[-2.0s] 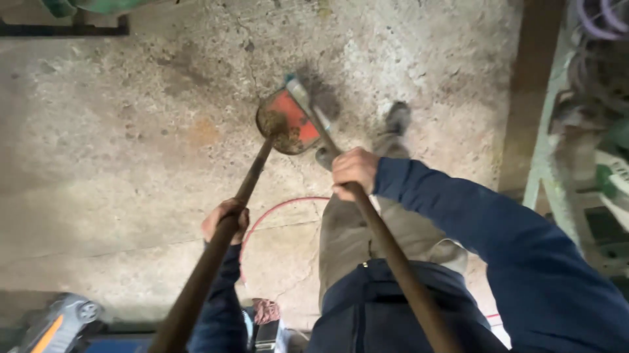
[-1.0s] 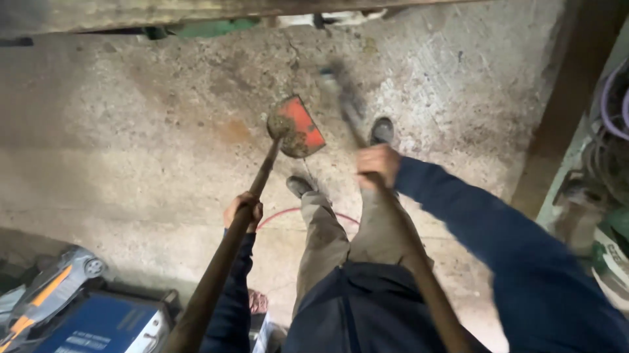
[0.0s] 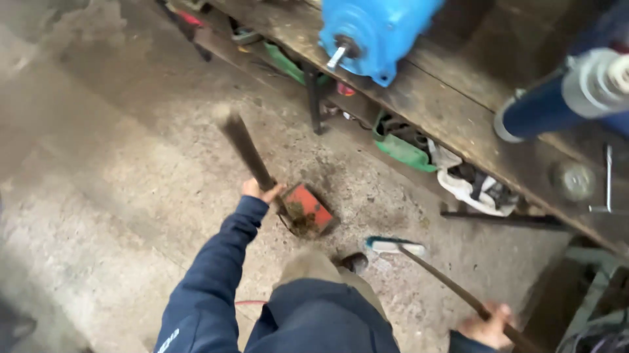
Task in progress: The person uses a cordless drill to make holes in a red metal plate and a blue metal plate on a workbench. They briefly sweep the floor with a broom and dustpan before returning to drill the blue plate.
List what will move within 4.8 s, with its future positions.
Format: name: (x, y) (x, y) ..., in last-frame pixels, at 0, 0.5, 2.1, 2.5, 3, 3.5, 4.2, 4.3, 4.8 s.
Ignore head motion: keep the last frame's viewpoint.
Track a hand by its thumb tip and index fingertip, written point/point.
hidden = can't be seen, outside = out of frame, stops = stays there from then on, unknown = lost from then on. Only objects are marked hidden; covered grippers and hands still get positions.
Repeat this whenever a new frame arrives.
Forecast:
long-handled red dustpan: (305, 211) (235, 135) hidden hidden hidden hidden (273, 141) stops
broom with wooden handle and blue-white head: (396, 246) (273, 145) hidden hidden hidden hidden (413, 236) (413, 236) hidden
mate cup with metal straw: hidden hidden hidden outside outside outside (604, 285) (541, 237) (447, 123)
left hand: (283, 185)/(273, 183) (194, 102)/(184, 101) (291, 198)/(294, 202) (398, 257)/(398, 251) outside outside (584, 298)/(602, 268) (537, 254)/(530, 219) (451, 143)/(448, 105)
right hand: (505, 305)/(490, 312) (295, 103)/(298, 105) (370, 302)/(371, 305) (362, 342)/(363, 344) outside outside outside outside outside

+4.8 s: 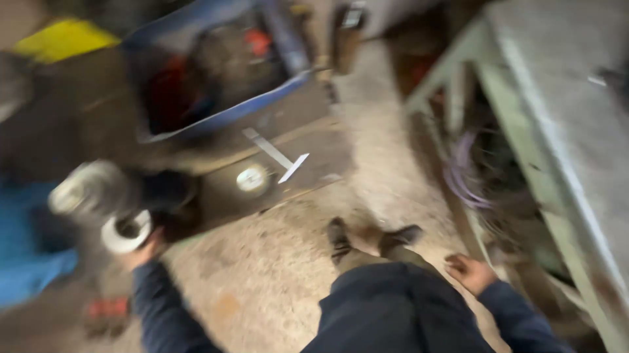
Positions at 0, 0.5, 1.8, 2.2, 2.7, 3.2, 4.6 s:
left hand: (158, 229)/(116, 216) (320, 237)/(324, 225) outside outside outside stops
right hand: (444, 266)/(444, 256) (452, 281)/(452, 274) outside outside outside outside outside

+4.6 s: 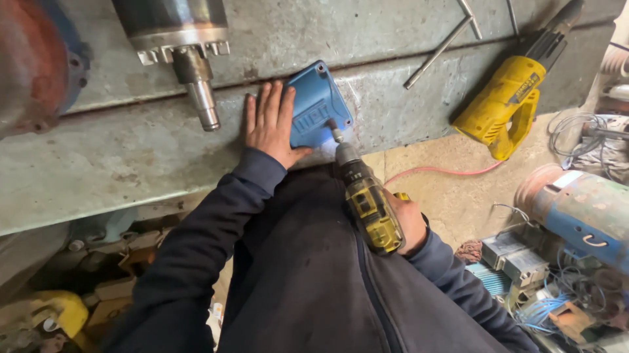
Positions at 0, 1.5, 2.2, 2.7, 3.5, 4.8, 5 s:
yellow and black cordless drill: (368, 201) (377, 190) (374, 195) (375, 195) (376, 192) (368, 192) (366, 192)
right hand: (368, 221)/(369, 191) (374, 207)/(372, 182) (369, 211)/(368, 183) (370, 211)/(369, 185) (371, 213)/(368, 184) (363, 211)/(359, 182) (363, 213)/(360, 183)

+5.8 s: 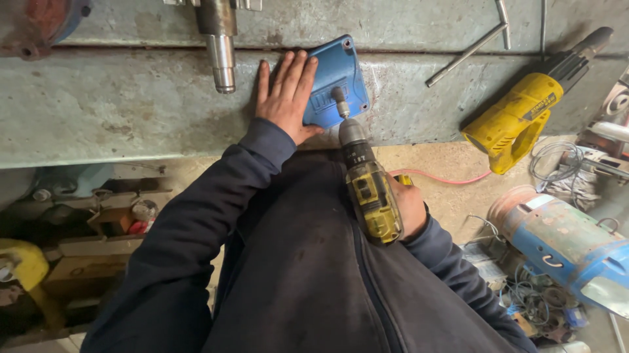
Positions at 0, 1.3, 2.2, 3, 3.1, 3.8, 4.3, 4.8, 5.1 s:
yellow and black cordless drill: (370, 188) (368, 192) (363, 190) (362, 195) (362, 195) (359, 191) stops
right hand: (364, 205)/(367, 178) (362, 206)/(363, 176) (360, 204)/(364, 178) (360, 212)/(363, 184) (360, 213)/(361, 182) (357, 206)/(359, 180) (354, 209)/(356, 181) (356, 213)/(358, 188) (354, 209)/(358, 177)

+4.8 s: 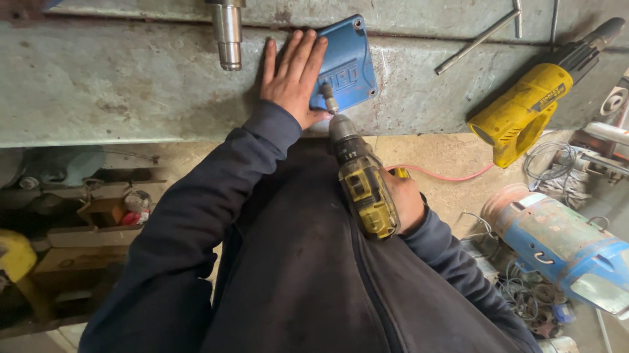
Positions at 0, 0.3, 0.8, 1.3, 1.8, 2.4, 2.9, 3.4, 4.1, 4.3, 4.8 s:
yellow and black cordless drill: (364, 183) (365, 179) (368, 183) (374, 180) (368, 179) (360, 159) (358, 163) (345, 152) (342, 173) (343, 179) (347, 193)
left hand: (327, 117)/(321, 39) (327, 116)/(321, 37) (326, 117)/(320, 38) (324, 118)/(320, 41) (320, 116)/(313, 37) (320, 111)/(311, 35) (320, 112)/(302, 34) (313, 102)/(284, 49) (297, 108)/(284, 47) (286, 101)/(289, 48) (291, 96)/(294, 43)
right hand: (363, 202)/(366, 176) (361, 198)/(366, 165) (367, 201)/(371, 168) (368, 200)/(374, 165) (375, 193)/(385, 180) (370, 173)/(375, 155) (368, 178)/(374, 158) (355, 173)/(362, 149) (353, 188)/(356, 167) (352, 197)/(356, 179) (352, 212)/(359, 194)

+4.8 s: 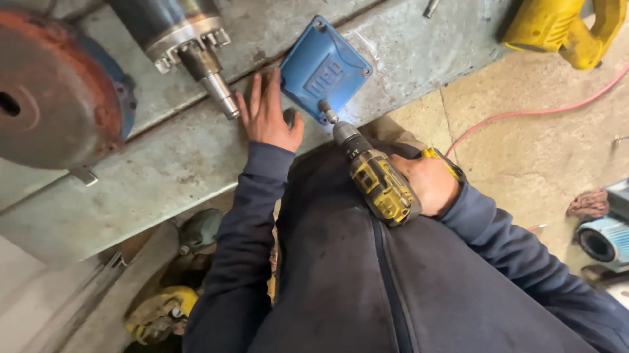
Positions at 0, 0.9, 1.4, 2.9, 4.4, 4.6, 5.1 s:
yellow and black cordless drill: (377, 177) (373, 186) (369, 196) (367, 190) (415, 149) (414, 147) (417, 133)
left hand: (298, 114)/(277, 73) (293, 117)/(288, 71) (298, 113)/(288, 71) (305, 112)/(287, 71) (320, 111)/(290, 74) stops
right hand: (389, 194)/(390, 174) (382, 203)/(387, 186) (378, 210)/(383, 195) (376, 212)/(382, 191) (424, 171)/(423, 139) (423, 169)/(422, 139) (424, 163)/(431, 138)

